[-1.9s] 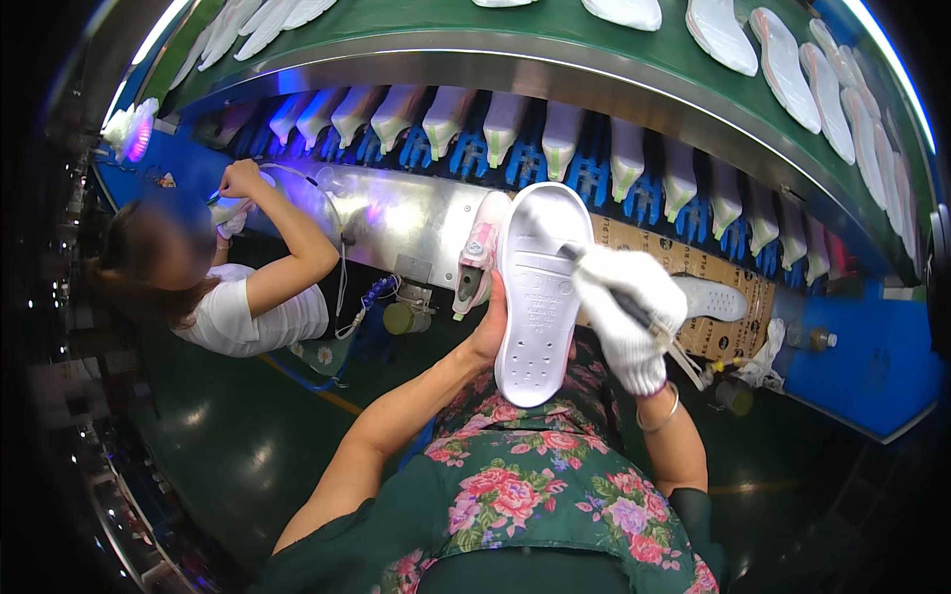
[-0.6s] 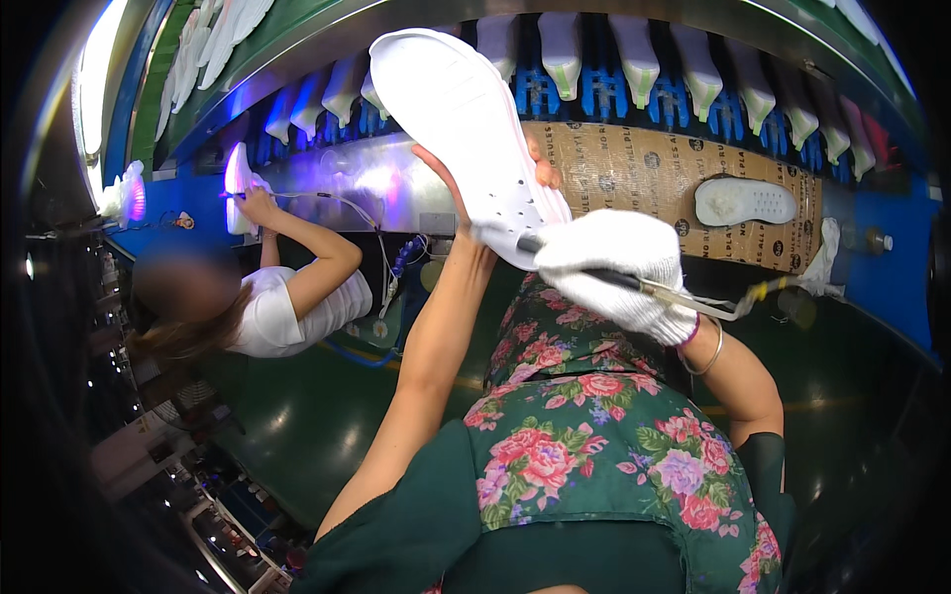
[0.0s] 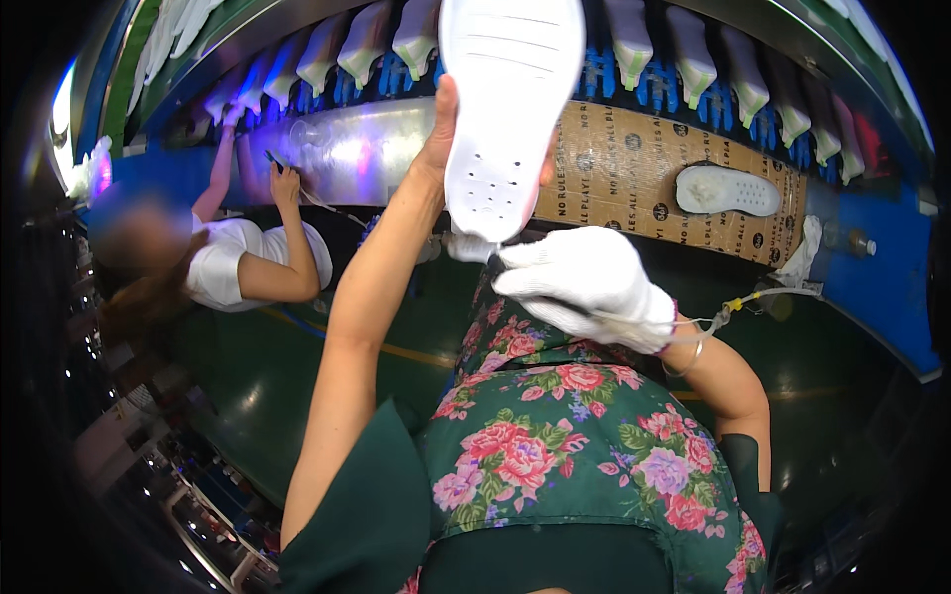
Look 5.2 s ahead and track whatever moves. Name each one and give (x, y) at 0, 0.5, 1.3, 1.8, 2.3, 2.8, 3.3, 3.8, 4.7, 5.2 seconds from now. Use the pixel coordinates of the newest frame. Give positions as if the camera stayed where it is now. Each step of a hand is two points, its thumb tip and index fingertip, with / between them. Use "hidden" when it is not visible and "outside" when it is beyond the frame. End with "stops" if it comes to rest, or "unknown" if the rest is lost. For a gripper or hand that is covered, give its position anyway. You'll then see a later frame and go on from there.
glue brush with feed tube: (499, 264) (530, 256) (635, 134) (596, 186) (576, 105) (559, 138) (559, 168) (522, 181) (515, 219) (480, 238)
white shoe sole: (504, 107) (580, 152) (555, 137) (537, 148) (567, 160) (564, 137) (524, 107) (504, 77) (532, 76) (577, 98)
left hand: (419, 73)/(556, 89) (584, 108)/(592, 130) (542, 119)/(581, 111) (457, 178)/(553, 124) (503, 182)/(584, 145) (505, 162)/(592, 133) (459, 136)/(570, 95) (424, 111)/(559, 71) (393, 80)/(555, 70) (449, 61)/(572, 84)
right hand: (529, 295)/(506, 279) (537, 279)/(518, 265) (630, 148)/(631, 124) (597, 210)/(595, 185) (581, 172)/(563, 121) (561, 169)/(568, 139) (554, 192)/(557, 162) (539, 211)/(527, 188) (525, 248)/(512, 231) (511, 285)/(482, 261)

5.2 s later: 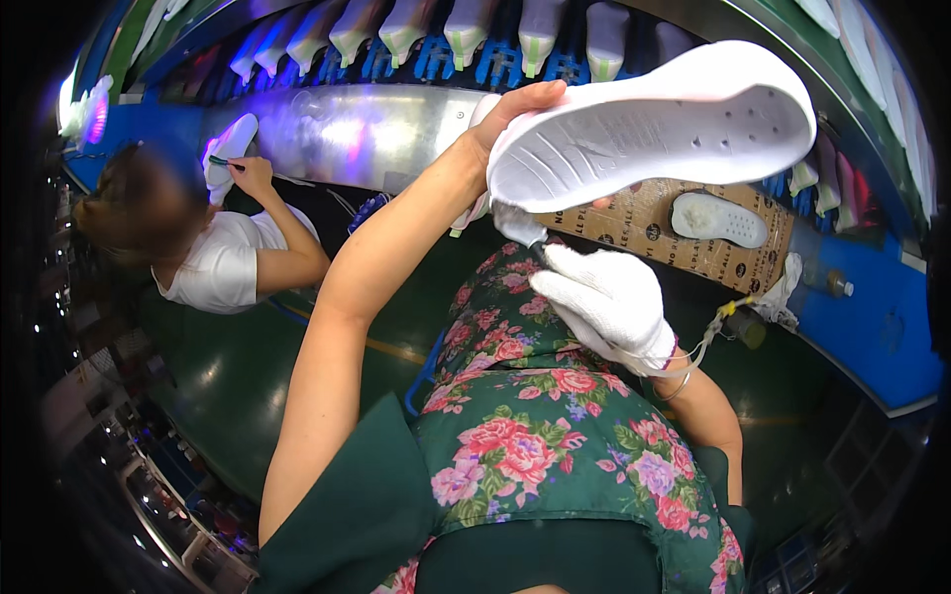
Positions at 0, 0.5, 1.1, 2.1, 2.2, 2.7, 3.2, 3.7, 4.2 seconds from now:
glue brush with feed tube: (541, 249) (635, 176) (674, 169) (641, 171) (648, 166) (573, 189) (590, 166) (517, 200) (537, 217)
white shoe sole: (648, 134) (578, 128) outside outside outside outside outside hidden hidden
white shoe sole: outside outside outside (224, 61) (279, 129) (531, 245) (547, 213) (522, 190) (483, 139)
left hand: (549, 71)/(641, 118) (508, 95)/(586, 112) (278, 27)/outside (166, 131)/(162, 117) (188, 159)/(194, 133) (476, 193)/(552, 203) (478, 191)/(571, 186) (448, 166)/(542, 153) (400, 135)/(532, 126)
right hand: (560, 297)/(547, 274) (638, 188)/(639, 168) (691, 184)/(695, 165) (661, 187)/(666, 168) (669, 187)/(676, 166) (586, 208)/(585, 184) (578, 185)/(573, 158) (532, 236)/(517, 219) (536, 238)/(529, 217)

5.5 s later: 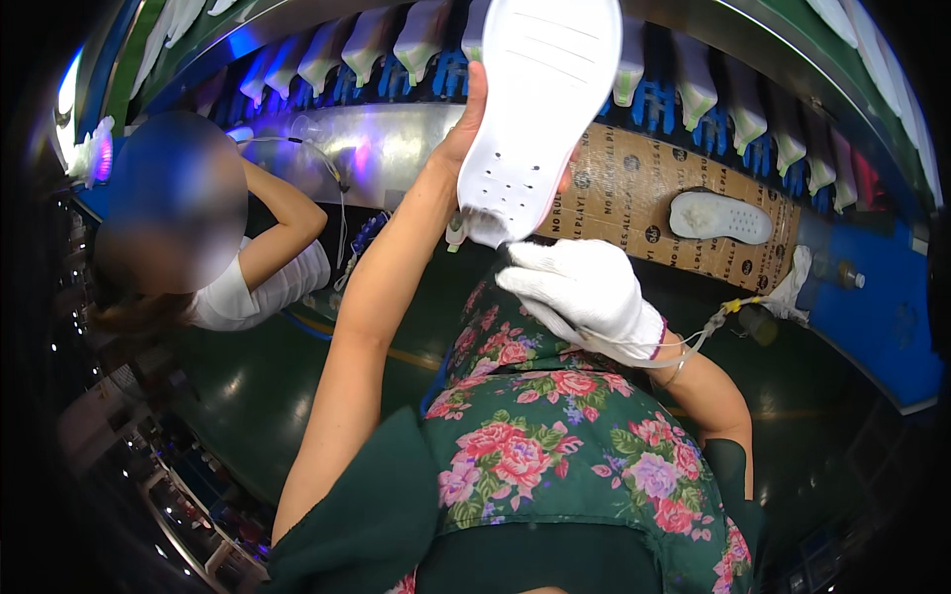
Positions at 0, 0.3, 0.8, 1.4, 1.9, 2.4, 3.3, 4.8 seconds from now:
glue brush with feed tube: (507, 252) (521, 236) (544, 251) (640, 162) (608, 232) (626, 180) (624, 171) (595, 215)
white shoe sole: (535, 111) (577, 130) (570, 182) (556, 156) (566, 183) (576, 157) (600, 148) (595, 126)
left hand: (451, 65)/(581, 90) (535, 69)/(595, 105) (614, 146)/(596, 149) (548, 132)/(593, 138) (477, 169)/(561, 162) (510, 171)/(604, 140) (547, 165)/(635, 154) (505, 133)/(625, 124)
right hand: (530, 292)/(514, 275) (539, 276)/(519, 258) (540, 265)/(531, 249) (639, 172)/(637, 151) (605, 250)/(602, 231) (623, 208)/(624, 189) (613, 207)/(629, 178) (599, 246)/(606, 227)

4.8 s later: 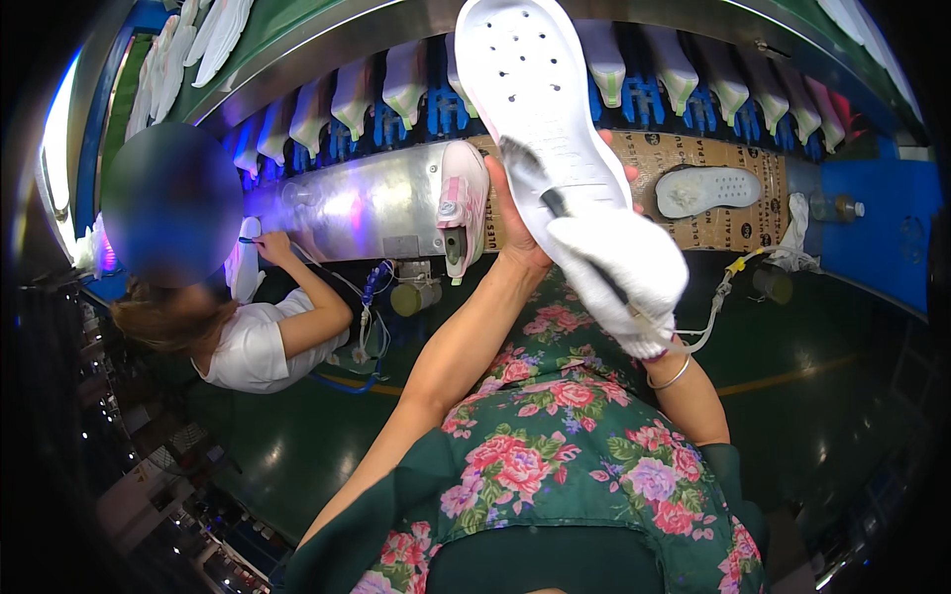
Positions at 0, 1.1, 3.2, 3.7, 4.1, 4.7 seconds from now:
glue brush with feed tube: (565, 218) (564, 294) (586, 207) (593, 215) (596, 196) (532, 230)
white shoe sole: (545, 131) (523, 141) outside stops
white shoe sole: hidden hidden (216, 35) outside (248, 139) (519, 284)
left hand: (466, 160)/(583, 122) (417, 143)/(570, 119) (299, 13)/outside (271, 35)/(235, 52) (190, 244)/(182, 241) (465, 243)/(519, 221)
right hand: (577, 249)/(577, 227) (563, 305)/(559, 287) (590, 215)/(592, 198) (602, 216)/(601, 202) (612, 199)/(611, 183) (542, 255)/(537, 232)

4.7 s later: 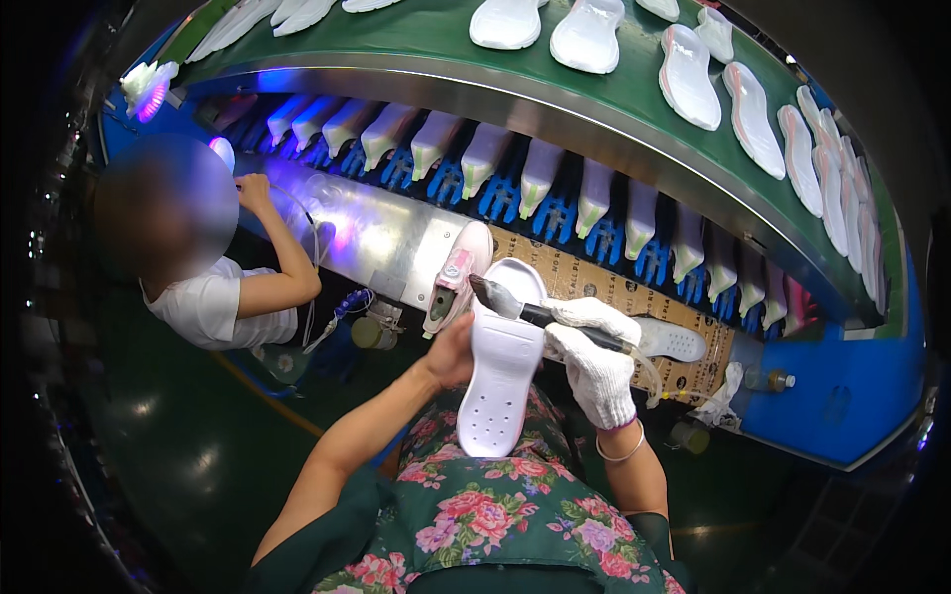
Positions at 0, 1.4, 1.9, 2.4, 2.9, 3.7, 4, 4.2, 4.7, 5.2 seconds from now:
glue brush with feed tube: (545, 316) (539, 296) (519, 339) (491, 321) (495, 360) (501, 348) (503, 333) (531, 339) (587, 291) (557, 303)
white shoe sole: (502, 358) (504, 285) (478, 265) (466, 235) (492, 235) (535, 287) (524, 295) (526, 281) (538, 292) (517, 261)
left hand: (471, 308)/(517, 310) (437, 245)/(521, 248) (416, 240)/(529, 268) (405, 216)/(516, 248) (432, 195)/(534, 228) (562, 252)/(555, 276) (560, 277)/(553, 273) (547, 239)/(548, 247) (529, 281)/(554, 290) (456, 259)/(546, 254)
right hand: (545, 338)/(548, 320) (535, 324)/(536, 304) (509, 350)/(511, 329) (493, 352)/(486, 337) (489, 379)/(485, 364) (491, 356)/(484, 341) (492, 353)/(487, 339) (519, 344)/(516, 329) (573, 291)/(575, 280) (548, 312)/(553, 293)

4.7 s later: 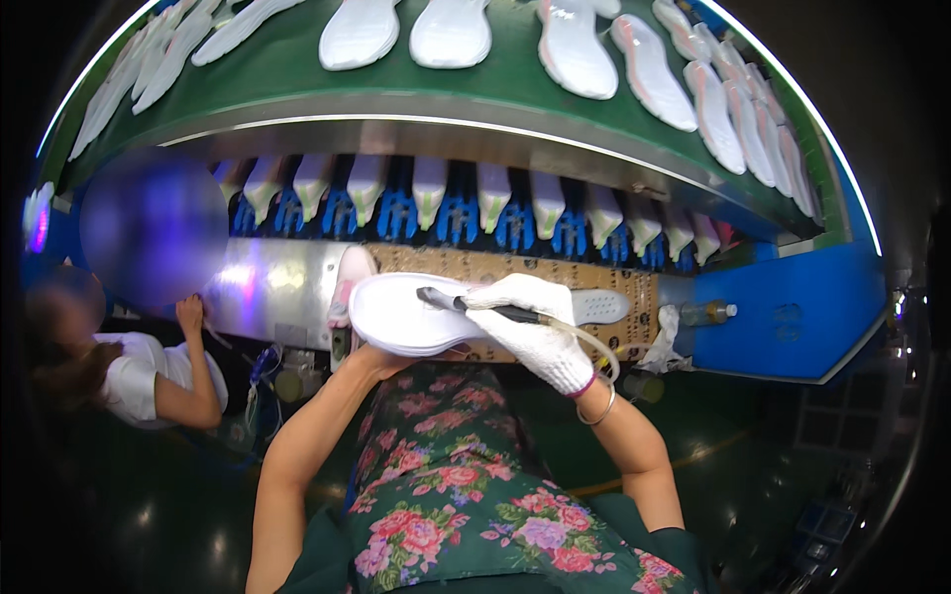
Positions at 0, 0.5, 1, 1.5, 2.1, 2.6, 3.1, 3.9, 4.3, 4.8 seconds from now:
glue brush with feed tube: (490, 307) (461, 337) (436, 282) (441, 301) (422, 307) (448, 314) (398, 351) (413, 355) (409, 369) (433, 247)
white shoe sole: (443, 315) (412, 296) (448, 295) (432, 273) (422, 260) (395, 243) (373, 238) (405, 248) (417, 252) (388, 286)
left hand: (431, 305)/(460, 303) (350, 312)/(439, 274) (393, 318)/(458, 290) (394, 293)/(463, 277) (362, 292)/(452, 267) (338, 264)/(433, 238) (316, 256)/(414, 224) (308, 244)/(421, 242) (319, 240)/(426, 252) (330, 280)/(405, 267)
right hand: (476, 312)/(475, 300) (455, 347)/(453, 329) (434, 314)/(427, 284) (435, 314)/(443, 292) (422, 335)/(422, 313) (437, 334)/(437, 315) (413, 368)/(402, 353) (410, 372)/(399, 358) (405, 383)/(397, 371) (433, 275)/(427, 262)

